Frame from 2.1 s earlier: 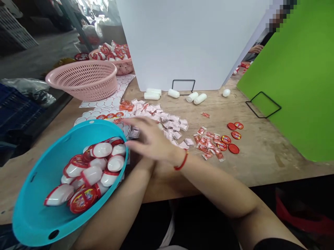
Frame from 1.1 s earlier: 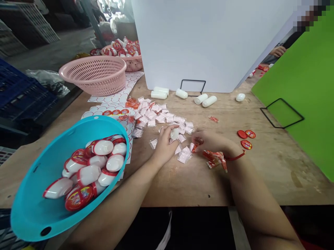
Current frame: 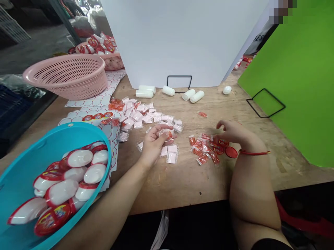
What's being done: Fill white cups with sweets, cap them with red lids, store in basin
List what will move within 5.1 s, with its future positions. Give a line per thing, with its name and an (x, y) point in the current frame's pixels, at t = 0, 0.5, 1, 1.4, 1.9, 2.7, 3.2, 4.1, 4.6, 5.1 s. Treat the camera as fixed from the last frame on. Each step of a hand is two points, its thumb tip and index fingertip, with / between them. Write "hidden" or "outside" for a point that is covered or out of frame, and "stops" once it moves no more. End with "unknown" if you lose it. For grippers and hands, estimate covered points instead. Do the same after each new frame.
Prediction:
white plastic cup: (165, 134) (164, 133) (167, 132) (170, 134) (176, 137) (173, 136) (172, 134) (55, 152) stops
red oval lid: (218, 137) (214, 131) (172, 132) (170, 132) (178, 135) (174, 132) (175, 130) (63, 152) stops
stack of white cups: (169, 90) (169, 90) (169, 90) (169, 90) (169, 90) (169, 90) (169, 90) (169, 90) (167, 89) (155, 133)
left hand: (171, 131)/(167, 128) (168, 130)/(161, 127) (169, 131)/(165, 124) (165, 133)/(165, 123) (174, 140)/(170, 129) (173, 139)/(167, 132) (168, 136)/(169, 130) (153, 151)/(156, 141) (170, 165)/(177, 159) (148, 129)/(149, 123)
right hand: (214, 136)/(215, 129) (212, 132)/(216, 131) (172, 136)/(173, 125) (170, 134)/(170, 128) (170, 144)/(181, 143) (167, 144)/(177, 144) (186, 118)/(180, 129) (173, 107)/(178, 101) (163, 91)/(167, 89) (154, 141)/(151, 128)

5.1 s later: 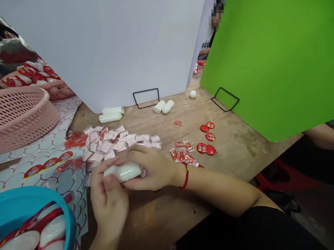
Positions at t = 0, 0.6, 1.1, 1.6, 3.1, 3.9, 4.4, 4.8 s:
stack of white cups: (124, 172) (149, 159) (148, 156) (144, 161) (143, 158) (142, 161) (139, 156) (130, 158)
left hand: (113, 172)/(116, 160) (124, 164)/(127, 158) (134, 160)/(139, 156) (148, 163)/(143, 153) (151, 161)/(142, 149) (150, 162)/(144, 152) (146, 160)/(135, 150) (141, 159)/(131, 151)
right hand: (124, 184)/(116, 168) (142, 173)/(144, 156) (142, 171)/(147, 150) (143, 174)/(145, 154) (147, 156)/(143, 147) (145, 157)/(142, 142) (145, 157)/(143, 147) (156, 142)/(155, 136)

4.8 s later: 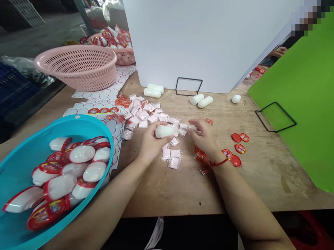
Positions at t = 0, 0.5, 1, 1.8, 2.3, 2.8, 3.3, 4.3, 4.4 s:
stack of white cups: (165, 131) (173, 135) (171, 131) (176, 137) hidden hidden hidden hidden hidden
white plastic cup: hidden hidden hidden hidden (163, 131) (163, 133) (161, 132) (175, 138) (174, 135)
red sweet packet: (209, 121) (209, 121) (209, 121) (209, 121) (209, 121) (209, 120) (213, 118) (178, 136) (174, 136)
pink sweet packet: hidden hidden hidden hidden (176, 154) (176, 154) (176, 154) (176, 138) hidden
white plastic cup: hidden (185, 137) (188, 146) stops
left hand: (174, 135)/(166, 126) (179, 138)/(174, 130) (176, 134)/(170, 123) (179, 137)/(173, 132) (173, 135)/(168, 124) (166, 139)/(165, 127) (162, 138)/(161, 126) (178, 146)/(180, 127) (178, 139)/(179, 127)
right hand: (188, 128)/(188, 123) (181, 142)/(181, 130) (176, 145)/(178, 125) (174, 145)/(174, 133) (184, 134)/(183, 125) (209, 123)/(207, 119) (204, 119)/(205, 118) (179, 138)/(179, 134) (180, 138)/(176, 134)

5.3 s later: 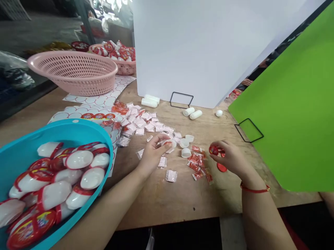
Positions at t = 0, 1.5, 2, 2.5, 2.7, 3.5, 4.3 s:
white plastic cup: (169, 144) (174, 148) (127, 162) (102, 159) stops
red oval lid: (215, 149) (176, 142) (126, 156) hidden hidden hidden hidden
white plastic cup: hidden hidden hidden hidden (166, 135) (175, 149) (175, 149)
pink sweet packet: (171, 176) (171, 176) (171, 176) (171, 176) (171, 177) (183, 149) hidden
left hand: (173, 143)/(168, 139) (178, 147)/(173, 142) (166, 138)/(163, 133) (171, 143)/(173, 134) (168, 139)/(167, 130) (181, 153)/(183, 148) (177, 152)/(179, 143)
right hand: (209, 154)/(208, 149) (173, 152)/(172, 145) (120, 179)/(128, 154) (166, 155)/(168, 146) (176, 174)/(174, 171) (175, 150)/(184, 143) (191, 161)/(193, 159)

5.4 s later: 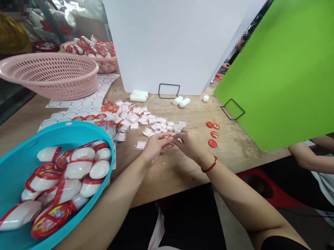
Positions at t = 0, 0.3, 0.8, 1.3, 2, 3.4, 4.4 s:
white plastic cup: (168, 139) (169, 137) (164, 133) (160, 133) (167, 131) (165, 137) (166, 134)
red sweet packet: (171, 137) (171, 136) (166, 132) hidden hidden hidden hidden
red oval lid: (214, 134) (214, 134) (193, 125) (166, 129) (171, 124) (167, 130) (168, 128)
left hand: (175, 138)/(174, 133) (174, 136)/(172, 131) (171, 129)/(162, 125) (168, 130)/(164, 125) (169, 126)/(168, 124) (167, 131)/(160, 130) (166, 127)/(161, 127)
right hand: (173, 139)/(172, 140) (189, 131)/(188, 129) (192, 129)/(193, 122) (165, 135)/(162, 128) (168, 132)/(166, 126) (166, 138)/(162, 134) (167, 136)/(162, 129)

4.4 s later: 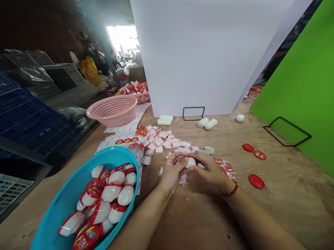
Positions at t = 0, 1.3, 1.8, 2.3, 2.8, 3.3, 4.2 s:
white plastic cup: (190, 162) (112, 164) stops
white plastic cup: (204, 155) (204, 155) (204, 155) (204, 155) (180, 147) (174, 145) (187, 156)
red sweet packet: hidden hidden hidden hidden (213, 162) (182, 178) (189, 156)
pink sweet packet: hidden hidden hidden hidden (182, 181) (176, 181) (194, 155)
left hand: (188, 158)/(184, 155) (194, 163)/(194, 164) (191, 167)/(188, 153) (202, 172)/(202, 172) (181, 152)/(178, 146) (177, 147)/(170, 140) (193, 157)/(189, 150)

